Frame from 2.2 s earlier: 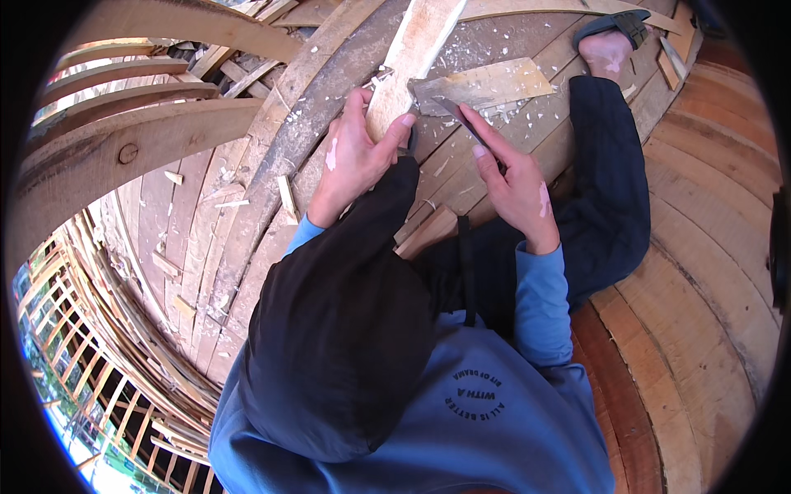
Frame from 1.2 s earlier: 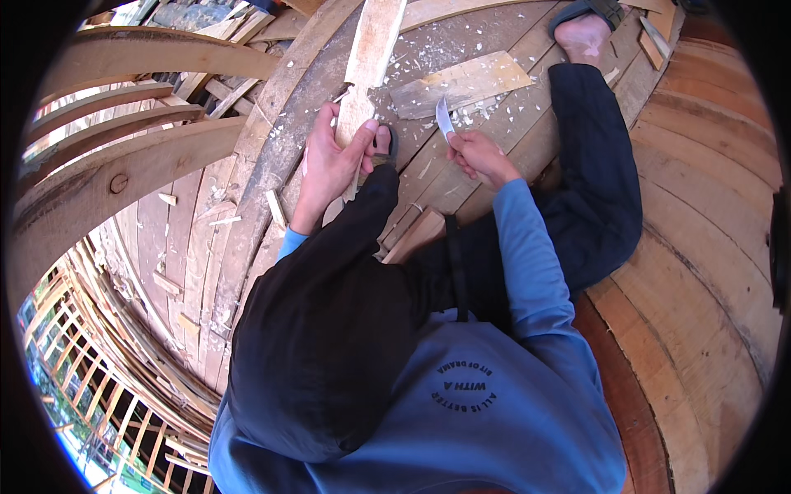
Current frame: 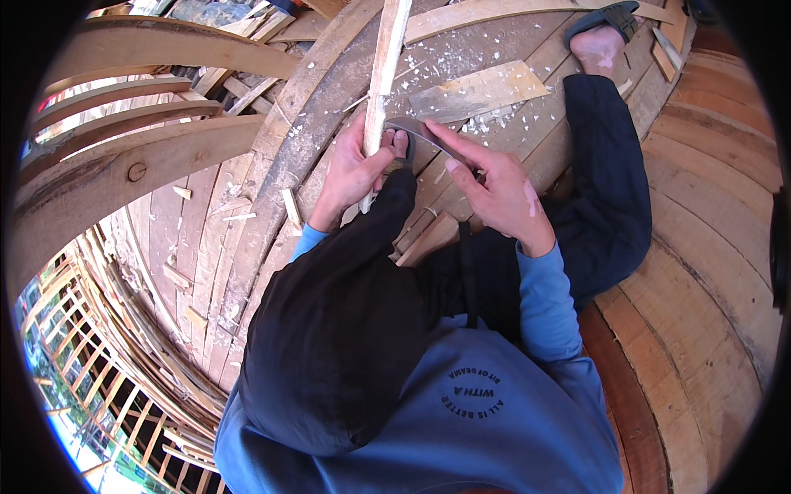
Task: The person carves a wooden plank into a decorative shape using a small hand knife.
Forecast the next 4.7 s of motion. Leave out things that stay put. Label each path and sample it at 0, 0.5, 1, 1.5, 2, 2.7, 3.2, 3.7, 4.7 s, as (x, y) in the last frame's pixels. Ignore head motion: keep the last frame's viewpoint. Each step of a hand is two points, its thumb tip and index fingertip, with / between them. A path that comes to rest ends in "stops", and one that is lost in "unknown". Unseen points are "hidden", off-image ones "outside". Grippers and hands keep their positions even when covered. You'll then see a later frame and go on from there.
notched pale wooden plank: (378, 95) (372, 95) (374, 99) (387, 108) (377, 103) (375, 100) (371, 100) (379, 96) (396, 95)
small curved knife with wooden handle: (442, 147) (416, 138) (415, 136) (424, 143) (409, 135) (395, 133) (433, 133) (483, 141) (477, 128)
left hand: (390, 152)/(392, 118) (387, 136)/(391, 122) (385, 134)/(384, 131) (387, 142)/(383, 132) (383, 142)/(375, 136) (386, 134)/(377, 138) (392, 135)/(385, 150) (397, 123)/(373, 120) (389, 140)/(377, 125)
right hand: (462, 165)/(434, 127) (437, 161)/(406, 120) (435, 161)/(407, 117) (454, 166)/(416, 123) (433, 164)/(407, 119) (406, 157)/(403, 111) (426, 142)/(443, 103) (487, 132)/(475, 106) (481, 163)/(480, 121)

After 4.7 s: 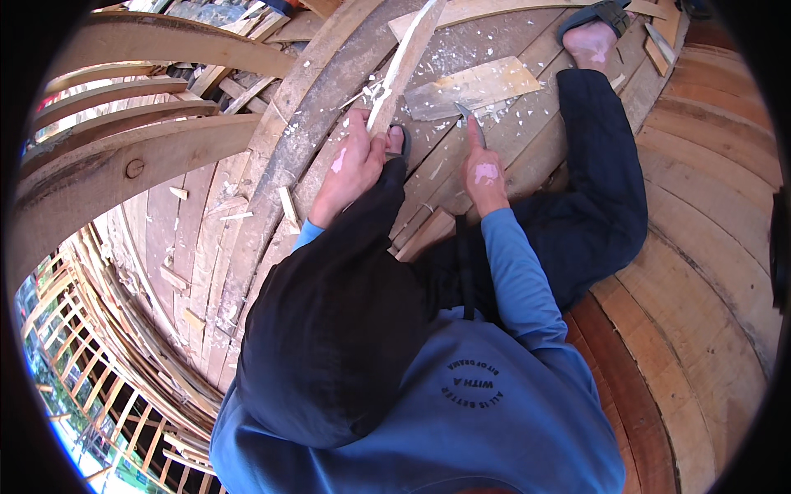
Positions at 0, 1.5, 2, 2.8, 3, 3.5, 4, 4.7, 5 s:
notched pale wooden plank: (391, 91) (397, 94) (398, 94) (383, 92) (380, 91) (380, 94) (382, 96) (302, 214) (270, 231)
small curved knife with wooden handle: (471, 125) (466, 130) (437, 130) (452, 136) (451, 136) (443, 138) (456, 138) (489, 137) (486, 138)
left hand: (384, 135)/(372, 121) (378, 122)/(392, 137) (401, 131)/(392, 126) (402, 133)/(392, 117) (401, 130)/(390, 116) (406, 139)/(391, 123) (402, 137)/(392, 126) (321, 241)/(301, 221) (360, 193)/(341, 168)
right hand: (476, 159)/(474, 117) (467, 151)/(450, 111) (449, 149)/(429, 115) (451, 151)/(440, 115) (449, 151)/(438, 114) (441, 153)/(430, 117) (450, 153)/(444, 112) (482, 148)/(486, 112) (479, 149)/(483, 114)

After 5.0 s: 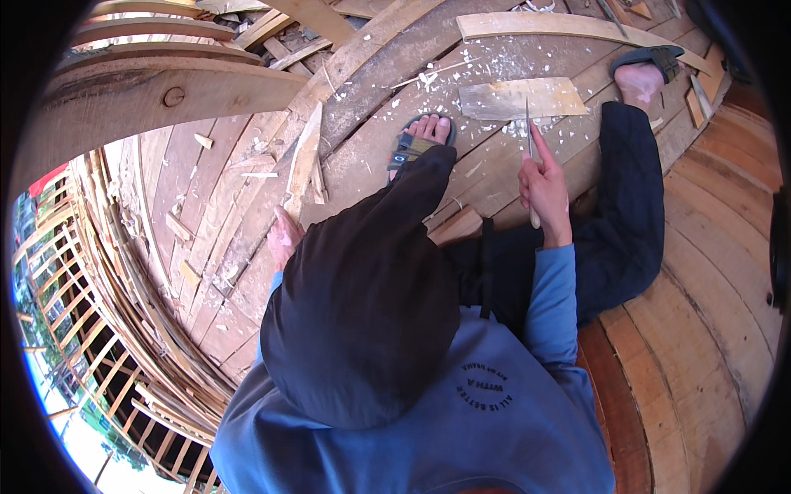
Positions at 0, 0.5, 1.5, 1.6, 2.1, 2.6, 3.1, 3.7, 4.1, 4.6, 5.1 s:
notched pale wooden plank: (295, 195) (289, 211) (457, 64) (478, 65) (468, 74) (455, 71) (456, 76) (452, 71) (455, 77) (448, 64) (447, 63)
small curved knife with wooden handle: (530, 148) (531, 149) (521, 123) (520, 125) (508, 118) (491, 109) (491, 108) (479, 94) (486, 100) (467, 94) (507, 114)
left hand: (395, 175)/(380, 147) (448, 147)/(433, 123) (466, 114)/(437, 96) (489, 116)/(461, 91) (465, 124)/(461, 101) (450, 117)/(455, 107) (452, 120)/(453, 112) (449, 119)/(448, 104) (449, 118)/(448, 122) (458, 111)/(456, 117) (457, 106)/(435, 97)
right hand: (523, 158)/(532, 125) (524, 159)/(533, 126) (521, 144)/(516, 109) (520, 149)/(515, 114) (518, 145)/(510, 108) (509, 144)/(494, 95) (512, 149)/(494, 93) (485, 136)/(487, 86) (499, 138)/(489, 86) (469, 122)/(479, 79) (500, 127)/(504, 90)

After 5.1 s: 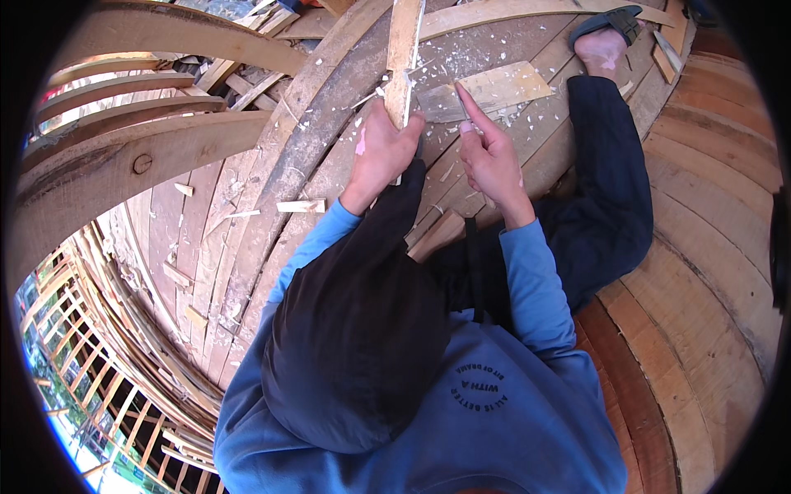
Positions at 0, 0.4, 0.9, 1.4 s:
notched pale wooden plank: (399, 73) (413, 77) (416, 79) (424, 83)
left hand: (416, 114)/(394, 109) (416, 122)/(391, 113) (420, 123)/(394, 110) (414, 132)/(396, 108)
right hand: (462, 128)/(460, 89) (464, 128)/(452, 91) (463, 130)/(450, 94) (467, 135)/(449, 100)

